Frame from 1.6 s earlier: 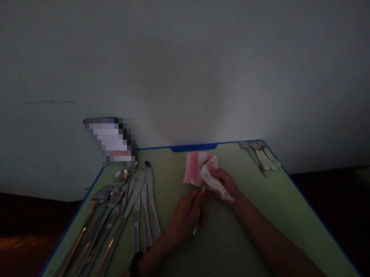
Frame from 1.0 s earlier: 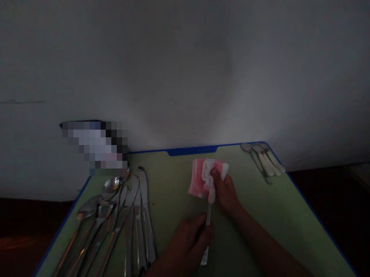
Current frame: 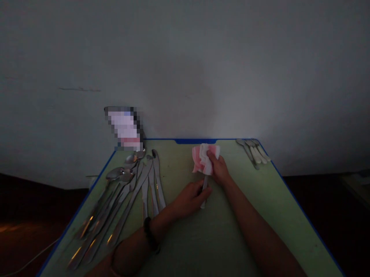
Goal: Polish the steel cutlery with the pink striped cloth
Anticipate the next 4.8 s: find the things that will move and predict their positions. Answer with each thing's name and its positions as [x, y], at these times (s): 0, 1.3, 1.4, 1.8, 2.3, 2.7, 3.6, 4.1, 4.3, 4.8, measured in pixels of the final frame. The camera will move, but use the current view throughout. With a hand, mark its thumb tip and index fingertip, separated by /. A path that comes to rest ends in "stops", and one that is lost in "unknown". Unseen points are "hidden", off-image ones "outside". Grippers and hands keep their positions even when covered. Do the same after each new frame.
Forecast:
steel spoon: [206, 179] [210, 173] stops
left hand: [212, 190]/[207, 198] [210, 199]/[212, 205] [209, 199]/[211, 206] [206, 199]/[209, 207] [206, 197]/[209, 204] [205, 194]/[208, 202] [206, 193]/[208, 202] [206, 195]/[209, 203] [207, 193]/[209, 203] [202, 196]/[209, 200]
right hand: [209, 153]/[204, 155] [210, 149]/[207, 147] stops

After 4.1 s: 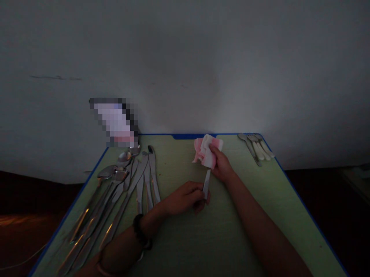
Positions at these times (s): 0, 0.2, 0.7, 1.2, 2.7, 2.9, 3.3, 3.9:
left hand: [205, 196]/[208, 205] [206, 194]/[207, 205] [199, 197]/[207, 202] [201, 195]/[206, 203] [203, 188]/[207, 198] [205, 188]/[206, 199] stops
right hand: [209, 146]/[205, 145] [212, 143]/[205, 142] [210, 146]/[205, 144] [212, 144]/[206, 143] [216, 142]/[206, 143] [216, 142]/[206, 143] [221, 141]/[213, 142] [220, 143]/[216, 143]

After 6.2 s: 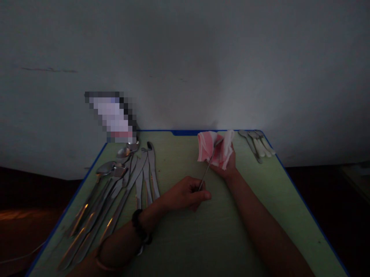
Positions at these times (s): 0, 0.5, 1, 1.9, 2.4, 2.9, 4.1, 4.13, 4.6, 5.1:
left hand: [211, 196]/[199, 203] [211, 188]/[198, 203] [210, 184]/[200, 199] [210, 184]/[201, 200] [211, 188]/[201, 202] [212, 191]/[200, 202] [216, 200]/[201, 204] stops

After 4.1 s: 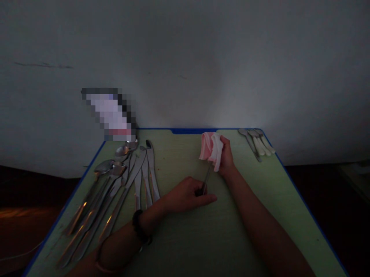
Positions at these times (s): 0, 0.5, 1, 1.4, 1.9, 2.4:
right hand: [221, 137]/[213, 139] [219, 137]/[210, 141] [212, 143]/[210, 143] [218, 139]/[214, 141] [221, 136]/[218, 143] [221, 135]/[214, 139]

